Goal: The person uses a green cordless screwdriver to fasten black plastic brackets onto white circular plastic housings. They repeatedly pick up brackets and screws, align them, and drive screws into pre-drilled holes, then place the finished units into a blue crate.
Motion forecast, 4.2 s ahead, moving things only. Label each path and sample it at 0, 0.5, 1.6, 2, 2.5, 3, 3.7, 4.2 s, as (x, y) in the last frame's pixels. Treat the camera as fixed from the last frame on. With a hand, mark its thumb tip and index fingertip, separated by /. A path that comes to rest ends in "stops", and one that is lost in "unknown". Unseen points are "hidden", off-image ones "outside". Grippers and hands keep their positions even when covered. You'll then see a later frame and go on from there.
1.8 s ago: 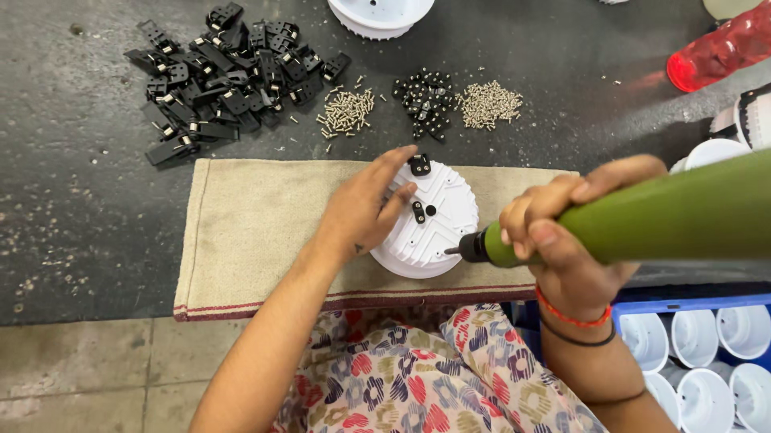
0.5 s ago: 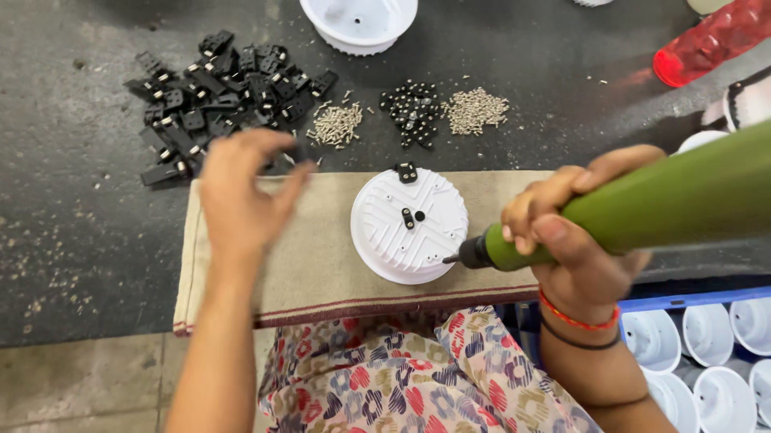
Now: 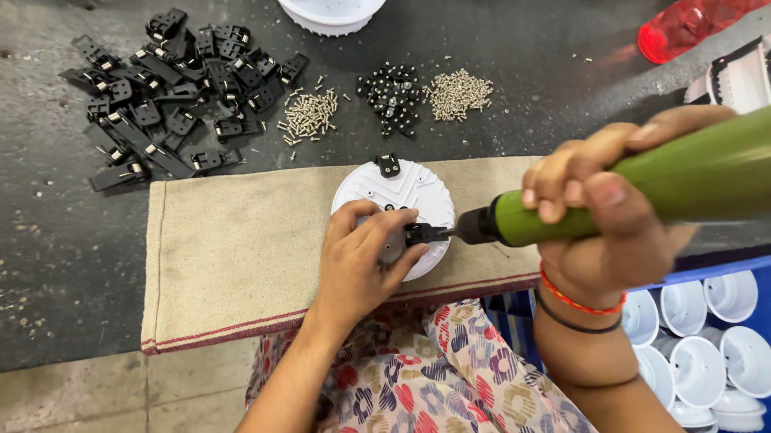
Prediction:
green electric screwdriver: (638, 190) (589, 157) (599, 180) (651, 173) (724, 177) (727, 31) stops
black plastic spring bracket: (424, 233) (417, 230) (416, 233) (446, 288) (453, 307) (417, 343) (415, 383) (417, 258)
left hand: (421, 247)/(410, 211) (418, 246)/(405, 211) (417, 248)/(403, 215) (445, 314)/(419, 281) (450, 332)/(434, 291) (427, 354)/(417, 327) (416, 401)/(415, 388) (420, 271)/(400, 257)
right hand: (608, 177)/(647, 148) (533, 159)/(583, 126) (524, 177)/(569, 147) (689, 147)/(702, 107) (681, 277)/(720, 205) (427, 364)/(429, 333) (433, 388)/(429, 368) (411, 283)/(421, 280)

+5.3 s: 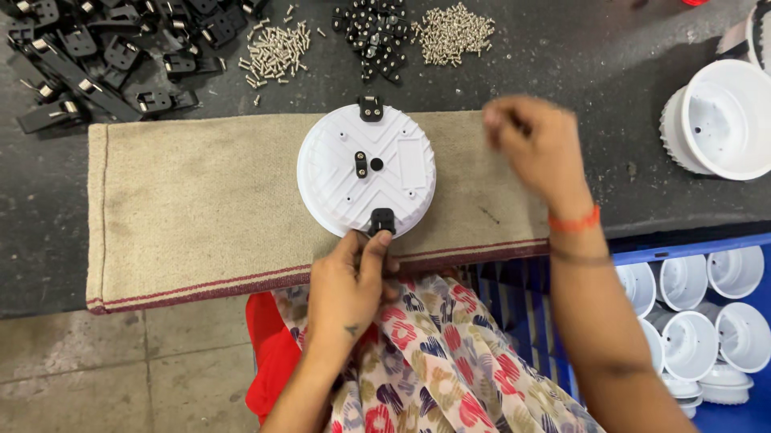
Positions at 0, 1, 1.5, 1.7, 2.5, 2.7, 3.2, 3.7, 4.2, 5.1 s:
green electric screwdriver: outside outside outside outside outside outside outside outside outside (577, 86)
right hand: (492, 118)/(490, 120) (473, 77)/(469, 68) (407, 220)/(403, 206) (400, 222)/(397, 210) (467, 67)/(459, 60) (467, 71)/(463, 63) (412, 208)/(407, 194) (388, 219)/(384, 208) (405, 232)/(385, 212) (584, 147)/(648, 86)

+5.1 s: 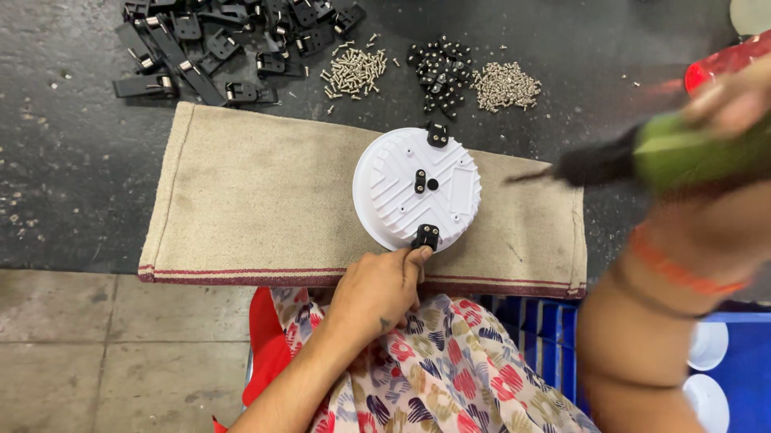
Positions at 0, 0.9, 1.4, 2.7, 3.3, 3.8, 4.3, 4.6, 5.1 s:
green electric screwdriver: (675, 150) (612, 249) (625, 240) (612, 199) (626, 179) outside outside stops
white round plastic housing: (417, 190) (383, 194) (385, 207) (373, 204) (379, 210) (529, 205) outside outside outside
black plastic spring bracket: (425, 237) (425, 236) (425, 236) (426, 233) (428, 234) (445, 226) (599, 287) hidden hidden
left hand: (422, 249)/(420, 281) (421, 249)/(420, 271) (422, 245)/(417, 266) (420, 244)/(417, 268) (425, 246)/(417, 266) (443, 252)/(438, 283) (548, 369)/(530, 370) unknown
right hand: (661, 202)/(722, 162) (583, 224)/(647, 197) (539, 214)/(611, 189) (549, 183)/(611, 154) (519, 188)/(593, 141) (700, 219)/(668, 160) (688, 290)/(682, 261) (739, 213)/(752, 225) (705, 217)/(732, 218)

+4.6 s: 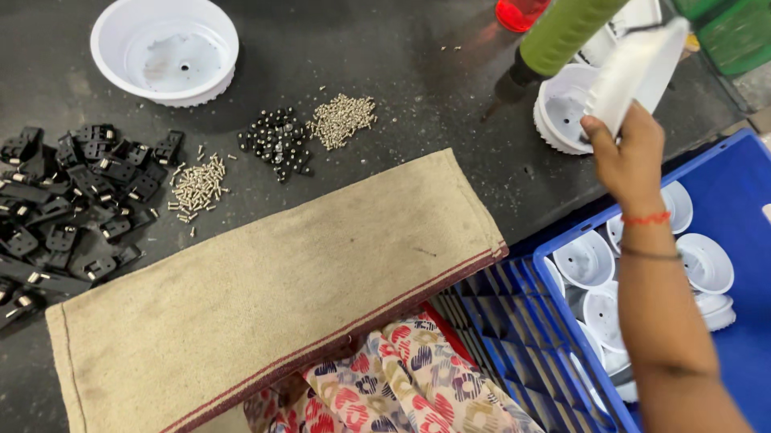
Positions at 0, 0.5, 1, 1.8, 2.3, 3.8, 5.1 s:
green electric screwdriver: (560, 34) (560, 34) (560, 34) (560, 34) hidden (472, 124) (508, 139)
white round plastic housing: (636, 78) (604, 98) (524, 174) stops
white round plastic housing: (165, 49) (165, 49) (165, 49) (300, 260) (323, 270) (329, 273) (329, 273)
right hand: (587, 119)/(604, 122) (558, 141)/(576, 132) (408, 187)/(410, 177) (604, 93)/(575, 89) unknown

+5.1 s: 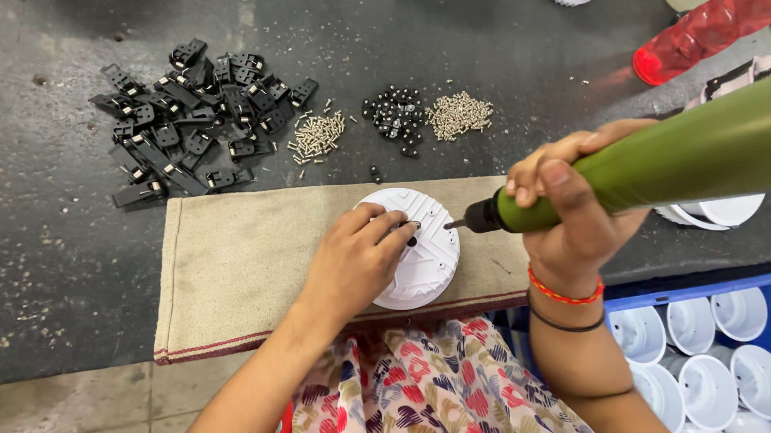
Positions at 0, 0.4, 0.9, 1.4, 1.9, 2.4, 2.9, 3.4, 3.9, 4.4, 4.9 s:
green electric screwdriver: (638, 168) (612, 154) (597, 150) (579, 144) (577, 155) (563, 168) (623, 121) (637, 194) (626, 191) (622, 188) (619, 180)
white round plastic housing: (407, 249) (404, 249) (404, 248) (403, 248) (401, 250) (403, 252) (400, 229) stops
small black two-screw clamp: (413, 226) (413, 226) (410, 226) (408, 227) (405, 230) (405, 230) (410, 207) stops
left hand: (398, 243)/(410, 227) (396, 243)/(405, 229) (398, 239)/(402, 232) (395, 238)/(402, 233) (371, 227)/(373, 200) (370, 229)/(372, 201) (393, 192)/(385, 165) (395, 199)/(414, 175) (387, 187)/(402, 163) (375, 183)/(387, 164) (401, 213)/(383, 180)
right hand: (555, 160)/(592, 148) (496, 159)/(533, 148) (481, 163)/(520, 144) (466, 164)/(504, 149) (481, 159)/(515, 139) (449, 180)/(488, 159) (591, 116)/(604, 101) (550, 199)/(569, 184) (507, 205)/(540, 188) (505, 202)/(538, 184) (487, 213)/(521, 189)

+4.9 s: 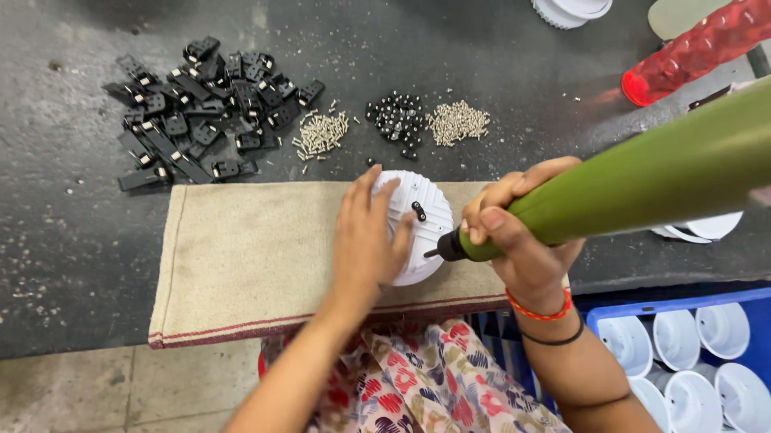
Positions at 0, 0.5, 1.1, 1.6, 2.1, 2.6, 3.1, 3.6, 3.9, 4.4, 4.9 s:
green electric screwdriver: (620, 186) (646, 214) (704, 215) (690, 175) (599, 169) (582, 169) (579, 179) (575, 188) (589, 146) (679, 229) (673, 155)
white round plastic housing: (400, 227) (395, 221) (384, 213) stops
black plastic spring bracket: (234, 168) (234, 168) (222, 168) (417, 221) (412, 228) (407, 227) (406, 228) (406, 228) (397, 231) (492, 354) (417, 328)
left hand: (405, 212)/(391, 179) (374, 211)/(371, 179) (229, 183)/(212, 151) (410, 240)/(404, 211) (409, 243)/(400, 217) (407, 244)/(399, 217) (406, 243)/(396, 217) (405, 244)/(395, 218) (407, 249)/(393, 221) (466, 386)/(464, 353) (423, 349)/(426, 316)
right hand: (495, 211)/(529, 191) (623, 231)/(628, 197) (675, 270)/(663, 205) outside (523, 165)/(549, 147) (501, 165)/(532, 146) (515, 170)/(549, 149) (494, 179)/(531, 156) (540, 166)/(559, 143) (622, 262)/(656, 228) (424, 357)/(435, 305)

